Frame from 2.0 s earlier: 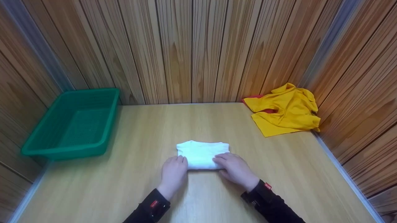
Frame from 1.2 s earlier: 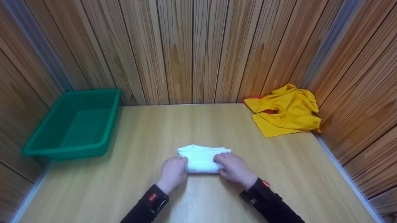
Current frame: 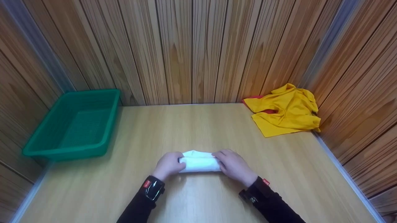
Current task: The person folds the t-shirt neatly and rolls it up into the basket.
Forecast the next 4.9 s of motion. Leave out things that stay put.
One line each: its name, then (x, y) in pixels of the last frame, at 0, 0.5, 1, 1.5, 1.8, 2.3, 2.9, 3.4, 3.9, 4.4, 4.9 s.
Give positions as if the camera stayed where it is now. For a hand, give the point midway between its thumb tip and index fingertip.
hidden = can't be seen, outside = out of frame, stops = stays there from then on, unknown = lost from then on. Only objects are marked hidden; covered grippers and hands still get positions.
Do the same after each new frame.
white t-shirt: (201, 162) (201, 162) (201, 161) (201, 163) (202, 169) (202, 172) (202, 169) stops
left hand: (186, 164) (186, 164) (190, 162) (187, 167) (187, 175) (187, 176) (190, 168) (190, 169) (207, 167) (206, 174) (204, 174)
right hand: (218, 160) (216, 165) (217, 164) (217, 164) (217, 169) (217, 170) (216, 165) stops

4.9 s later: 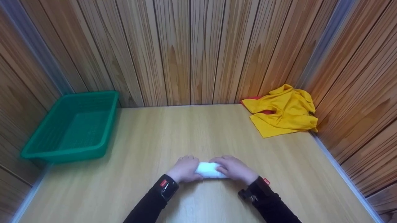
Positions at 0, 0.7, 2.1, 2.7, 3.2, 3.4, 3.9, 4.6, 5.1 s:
white t-shirt: (203, 170) (205, 162) (173, 139) (164, 126) (134, 117) (117, 114) (98, 110) (96, 113) (98, 127)
left hand: (203, 174) (204, 168) (169, 146) (159, 132) (128, 123) (112, 121) (95, 120) (94, 123) (96, 132)
right hand: (216, 165) (224, 149) (192, 125) (184, 111) (199, 115) (215, 121) (239, 130) (230, 136) (226, 140)

